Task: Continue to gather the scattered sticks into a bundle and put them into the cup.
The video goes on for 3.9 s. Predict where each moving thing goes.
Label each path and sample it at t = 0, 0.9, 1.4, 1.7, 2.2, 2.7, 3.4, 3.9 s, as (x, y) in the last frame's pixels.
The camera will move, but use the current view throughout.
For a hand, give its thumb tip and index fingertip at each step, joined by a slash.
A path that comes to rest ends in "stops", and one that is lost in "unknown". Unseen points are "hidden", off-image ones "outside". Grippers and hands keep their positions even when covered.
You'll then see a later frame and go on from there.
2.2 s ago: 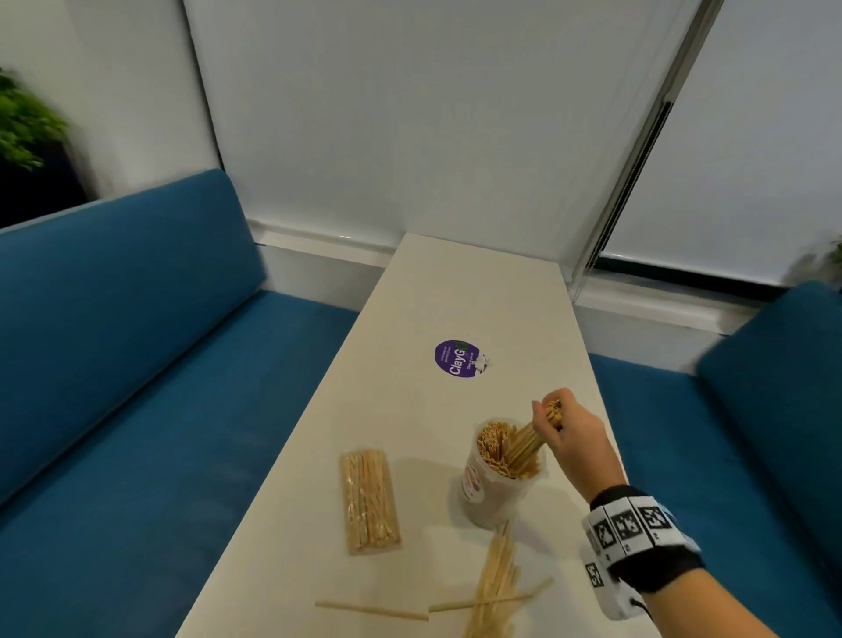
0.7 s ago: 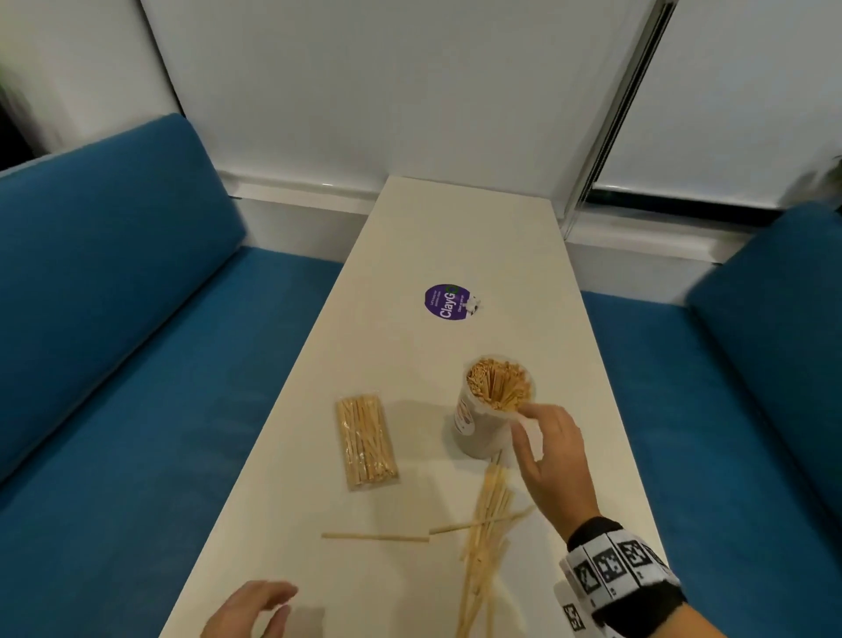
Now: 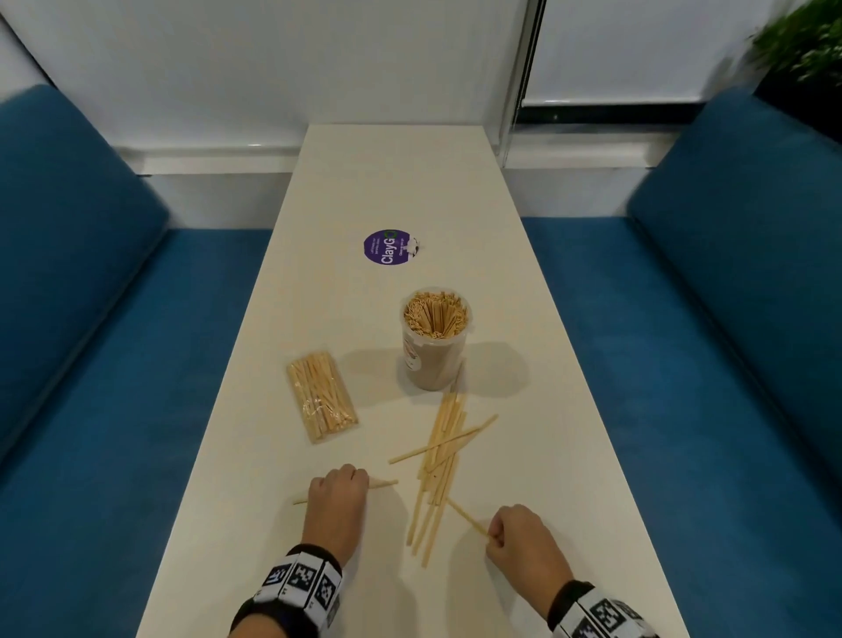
single wooden stick: (345, 492) (382, 486) (404, 481) hidden hidden hidden hidden hidden
single wooden stick: (482, 529) (437, 490) (409, 488) hidden hidden hidden hidden hidden
left hand: (341, 549)/(357, 526) (379, 496)/(380, 491) (412, 464)/(422, 483) (424, 437)/(414, 430) (434, 463)/(432, 455) (424, 551)/(430, 519) (441, 476)/(428, 461) (441, 464)/(436, 474)
right hand: (488, 528)/(489, 536) (438, 485)/(433, 492) (413, 494)/(418, 484) (453, 452)/(421, 410) (464, 475)/(461, 468) (464, 473)/(460, 472) (478, 480)/(465, 478) (436, 459)/(443, 421)

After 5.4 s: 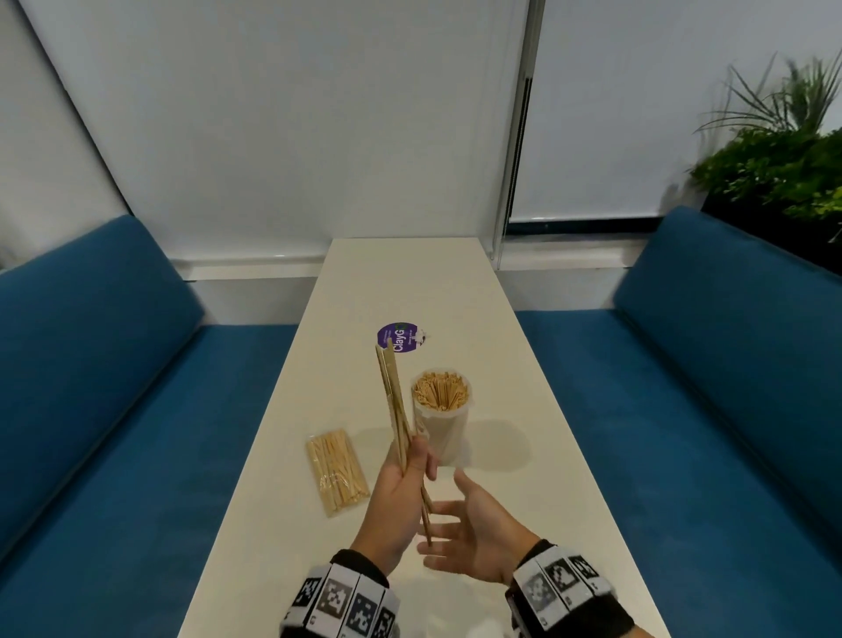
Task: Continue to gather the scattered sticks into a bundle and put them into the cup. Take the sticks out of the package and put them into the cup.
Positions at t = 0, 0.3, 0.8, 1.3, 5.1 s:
bunch of long wooden sticks: (401, 434) (405, 444) (434, 450) (440, 438) hidden
left hand: (418, 436)/(433, 463) (423, 440)/(434, 443) (445, 454)/(463, 456) (420, 473)/(452, 478) unknown
right hand: (452, 463)/(420, 511) (427, 475)/(390, 497) (411, 429)/(395, 455) (427, 412)/(413, 445) unknown

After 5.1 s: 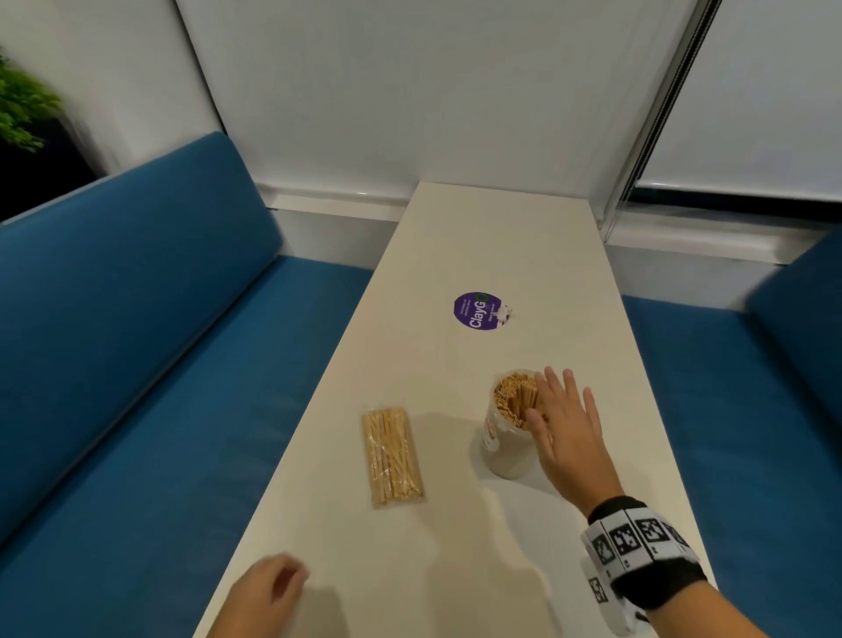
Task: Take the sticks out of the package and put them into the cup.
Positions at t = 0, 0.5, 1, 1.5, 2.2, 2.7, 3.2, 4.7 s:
clear plastic package: (392, 455) (396, 451) (472, 551) (521, 613) outside outside outside outside
bundle of short wooden sticks: (392, 455) (396, 451) (470, 556) (520, 623) outside outside outside outside

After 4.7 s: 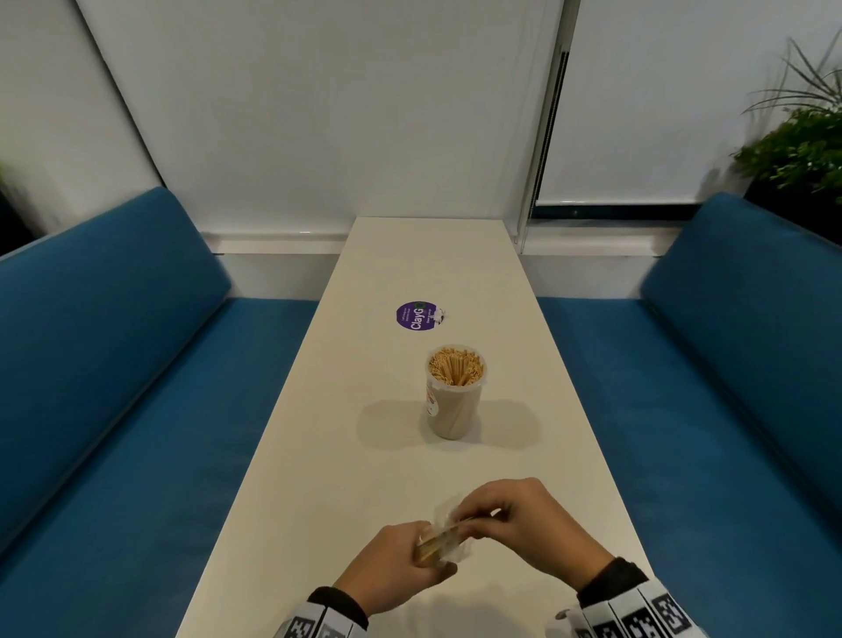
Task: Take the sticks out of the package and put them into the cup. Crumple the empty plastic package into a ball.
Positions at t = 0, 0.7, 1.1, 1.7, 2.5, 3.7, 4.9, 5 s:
clear plastic package: (439, 542) hidden hidden hidden hidden hidden hidden (445, 498)
bundle of short wooden sticks: (437, 543) (487, 510) (483, 484) (486, 351) (454, 360) hidden hidden hidden
left hand: (458, 560)/(446, 554) (477, 563)/(437, 454) (494, 508)/(486, 513) (469, 423)/(438, 375) (459, 322)/(457, 298) (488, 361)/(475, 338) (454, 547)/(427, 487) (448, 516)/(431, 493)
right hand: (457, 529)/(446, 524) (522, 493)/(515, 483) (477, 462)/(487, 411) (481, 332)/(490, 350) (440, 349)/(445, 358) (484, 454)/(469, 427) (416, 507)/(427, 520) (433, 486)/(444, 493)

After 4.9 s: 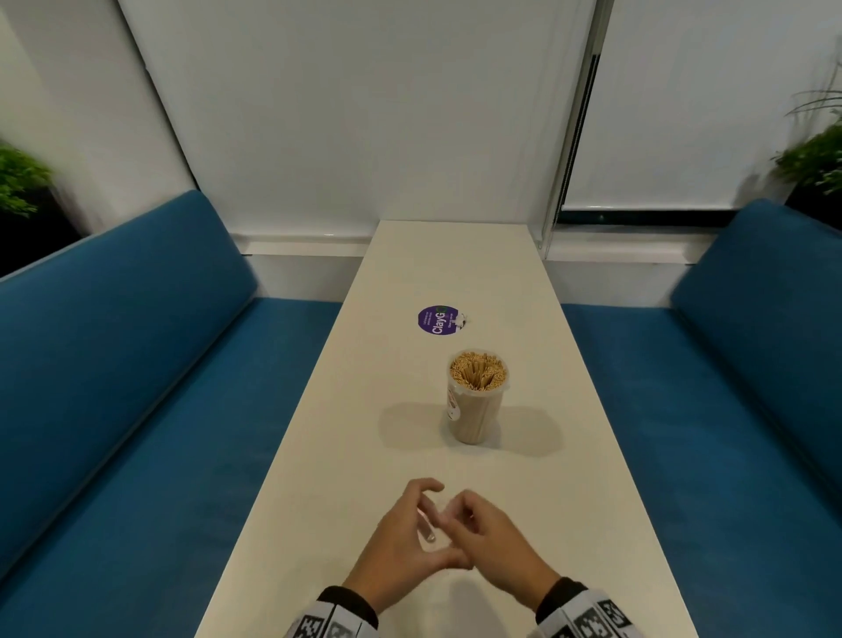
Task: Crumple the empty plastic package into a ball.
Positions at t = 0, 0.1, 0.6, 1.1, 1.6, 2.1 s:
clear plastic package: hidden (466, 507) (472, 502) (461, 484) (455, 539) (457, 503)
left hand: (474, 557)/(447, 494) (469, 525)/(452, 500) (453, 507)/(428, 516) (435, 526)/(416, 519) (465, 491)/(462, 488) (442, 508)/(441, 509)
right hand: (436, 514)/(447, 528) (454, 493)/(465, 501) (521, 432)/(523, 453) (498, 463)/(491, 472) (464, 489)/(468, 494) (486, 458)/(483, 456)

